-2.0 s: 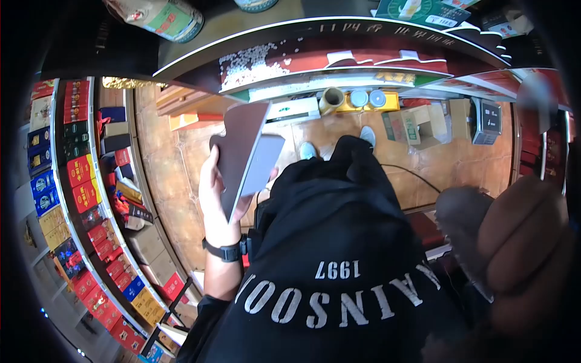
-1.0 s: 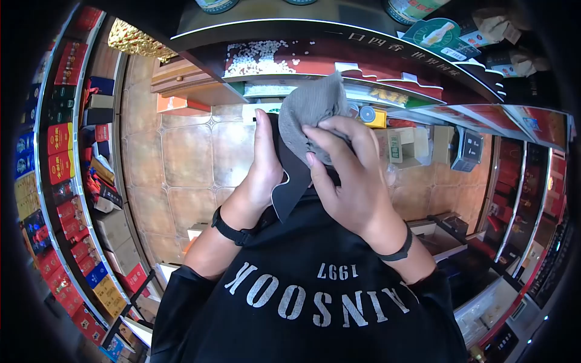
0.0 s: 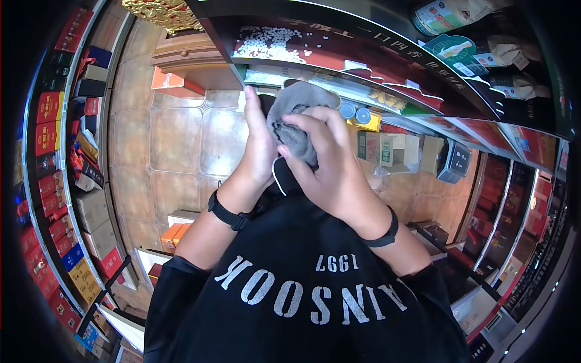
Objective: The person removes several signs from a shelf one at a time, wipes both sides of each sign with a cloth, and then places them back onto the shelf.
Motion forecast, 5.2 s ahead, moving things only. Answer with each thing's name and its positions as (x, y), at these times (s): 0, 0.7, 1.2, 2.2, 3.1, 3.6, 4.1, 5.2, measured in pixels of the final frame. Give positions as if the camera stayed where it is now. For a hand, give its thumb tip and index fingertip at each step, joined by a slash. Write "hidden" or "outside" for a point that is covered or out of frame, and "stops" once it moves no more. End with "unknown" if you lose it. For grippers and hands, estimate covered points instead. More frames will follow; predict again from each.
gray cleaning cloth: (300, 118) (323, 110) (311, 132) hidden (357, 207) (293, 116) (294, 119) (281, 136)
dark brown scalloped sign with white back: (284, 163) (288, 159) (299, 183) (344, 133) (272, 111) (273, 121) (268, 110) (260, 75)
left hand: (240, 87)/(309, 93) (247, 111)/(309, 121) (271, 111)/(318, 116) (317, 131)/(289, 80) (234, 98)/(266, 49) (239, 81)/(279, 66) (238, 81)/(261, 66) (217, 52)/(253, 34)
right hand: (290, 150)/(296, 119) (326, 139)/(323, 116) (307, 174)/(300, 156) (350, 155)/(342, 147) (362, 202)/(343, 159) (303, 157)/(298, 130) (303, 171)/(287, 149) (296, 165)/(289, 150)

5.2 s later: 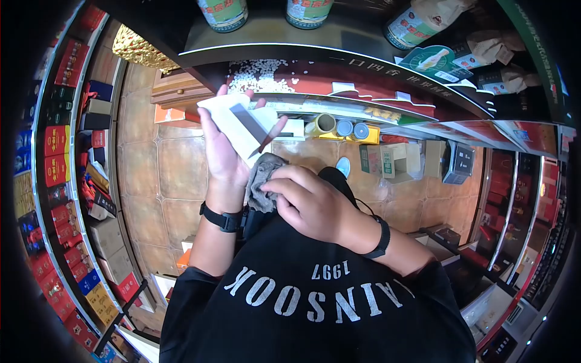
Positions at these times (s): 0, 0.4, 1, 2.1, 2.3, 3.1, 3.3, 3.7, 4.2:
gray cleaning cloth: (264, 181) (316, 180) (347, 182) (410, 199) (409, 196) (416, 186) (417, 185) (443, 185) (445, 204)
dark brown scalloped sign with white back: (241, 125) (284, 146) (322, 134) (346, 35) (349, 34) (388, 43) stops
left hand: (201, 108)/(231, 85) (262, 106)/(288, 98) (311, 134)/(318, 125) (324, 30)/(323, 21) (331, 30)/(327, 16) (372, 38)/(373, 26) (370, 39)/(371, 22) (386, 103)/(393, 94) (340, 96)/(337, 89)
right hand: (280, 205)/(271, 194) (303, 166)/(309, 154) (340, 154)/(332, 151) (414, 181)/(406, 179) (416, 181)/(407, 179) (419, 171)/(410, 170) (421, 168)/(412, 167) (451, 175)/(447, 166) (458, 197)/(453, 190)

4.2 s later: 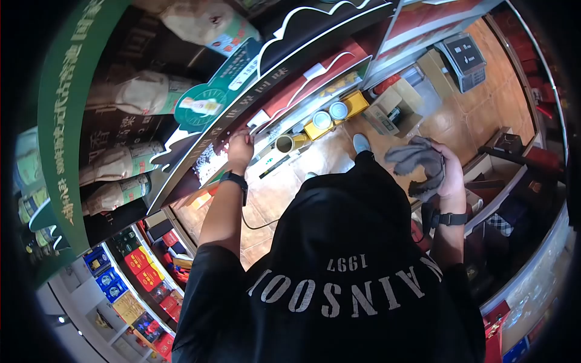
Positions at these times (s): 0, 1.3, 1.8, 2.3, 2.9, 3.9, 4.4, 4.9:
gray cleaning cloth: (418, 165) (320, 120) (329, 110) (327, 126) (330, 133) (360, 118) (374, 112) (362, 136)
red wavy sign with white back: (261, 125) (303, 166) (342, 154) (331, 158) (322, 181) (333, 129) (339, 137) (315, 140)
left hand: (252, 136)/(248, 131) (262, 165)/(296, 137) (296, 126)/(311, 106) (280, 141)/(303, 117) (276, 158)/(305, 131) (335, 143)/(351, 145) (341, 138)/(338, 133) (323, 128)/(283, 110)
right hand: (433, 143)/(422, 138) (356, 144)/(325, 126) (340, 148)/(330, 133) (342, 167)/(329, 156) (357, 156)/(348, 146) (357, 108)/(345, 108) (368, 98)/(351, 96) (368, 150)/(359, 130)

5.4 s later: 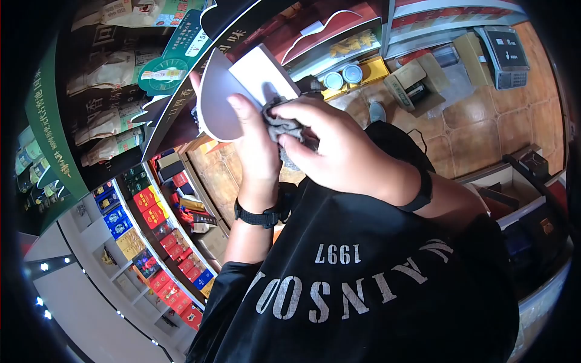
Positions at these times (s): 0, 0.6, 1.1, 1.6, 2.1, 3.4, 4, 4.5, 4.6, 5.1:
gray cleaning cloth: (287, 129) (274, 80) (285, 100) (321, 121) (315, 102) (403, 90) (419, 153) (420, 160) (420, 153) (423, 156)
red wavy sign with white back: (241, 100) (269, 110) (266, 109) (269, 126) (279, 116) (244, 71) (250, 63) (244, 73) stops
long red wavy sign with white back: (323, 31) (323, 31) (323, 31) (323, 31) (323, 31) (323, 31) (323, 31) (323, 31) (323, 31) (325, 14)
left hand: (236, 94)/(210, 74) (273, 124)/(255, 73) (248, 109)/(260, 74) (254, 124)/(266, 114) (266, 121)/(267, 107) (235, 79)/(234, 77) (243, 69)/(244, 66) (277, 56)/(270, 48) (296, 48)/(288, 37) (304, 28)/(289, 28)
right hand: (286, 142)/(277, 113) (277, 80)/(273, 61) (291, 125)/(279, 107) (318, 89)/(312, 82) (301, 108)/(286, 72) (405, 66)/(401, 69) (425, 140)/(418, 144) (430, 146)/(423, 145) (434, 146)/(425, 144) (440, 152)/(431, 154)

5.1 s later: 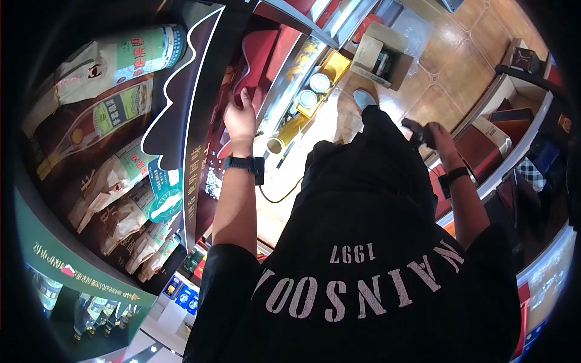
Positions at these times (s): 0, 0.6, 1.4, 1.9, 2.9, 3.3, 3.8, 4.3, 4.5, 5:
gray cleaning cloth: (418, 133) (270, 115) (265, 260) (247, 279) (241, 275) (261, 295) (261, 299) (254, 291) (250, 283) (237, 296)
long red wavy sign with white back: (253, 68) (262, 142) (238, 241) (251, 278) (275, 292) (253, 286) (250, 294) (243, 289) (241, 292) (260, 291)
left hand: (245, 91)/(235, 96) (253, 172)/(264, 155) (231, 251)/(234, 230) (245, 285)/(248, 271) (280, 308)/(274, 293) (263, 287)/(264, 272) (238, 293)/(239, 282) (232, 291)/(231, 275) (230, 296)/(227, 277) (249, 298)/(256, 276)
right hand: (431, 121)/(423, 126) (282, 161)/(263, 137) (292, 278)/(274, 281) (267, 285)/(247, 284) (255, 281)/(252, 273) (272, 298)/(264, 296) (281, 308)/(262, 307) (274, 301)/(260, 299) (253, 291)/(248, 281) (249, 305)/(247, 296)

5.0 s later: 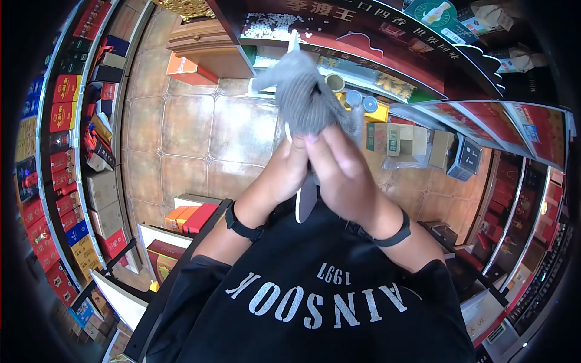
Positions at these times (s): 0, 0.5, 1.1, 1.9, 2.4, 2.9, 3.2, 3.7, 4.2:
gray cleaning cloth: (307, 95) (311, 138) (323, 119) (396, 135) (455, 138) (446, 198) (430, 221) (465, 207) (514, 141)
long red wavy sign with white back: (301, 145) (279, 147) (277, 156) (338, 109) (420, 129) (429, 79) (429, 80) (418, 81) (418, 81)
left hand: (301, 128)/(328, 122) (273, 123)/(301, 116) (267, 118)/(295, 101) (318, 102)/(295, 84) (419, 120)/(422, 113) (432, 72)/(430, 68) (430, 76)/(431, 72) (453, 107)/(455, 95) (513, 152)/(515, 137)
right hand: (308, 140)/(298, 123) (333, 112)/(313, 99) (313, 171)/(303, 146) (402, 149)/(402, 141) (453, 144)/(450, 141) (445, 194)/(442, 193) (433, 217)/(429, 215) (467, 199)/(461, 198) (521, 160)/(514, 148)

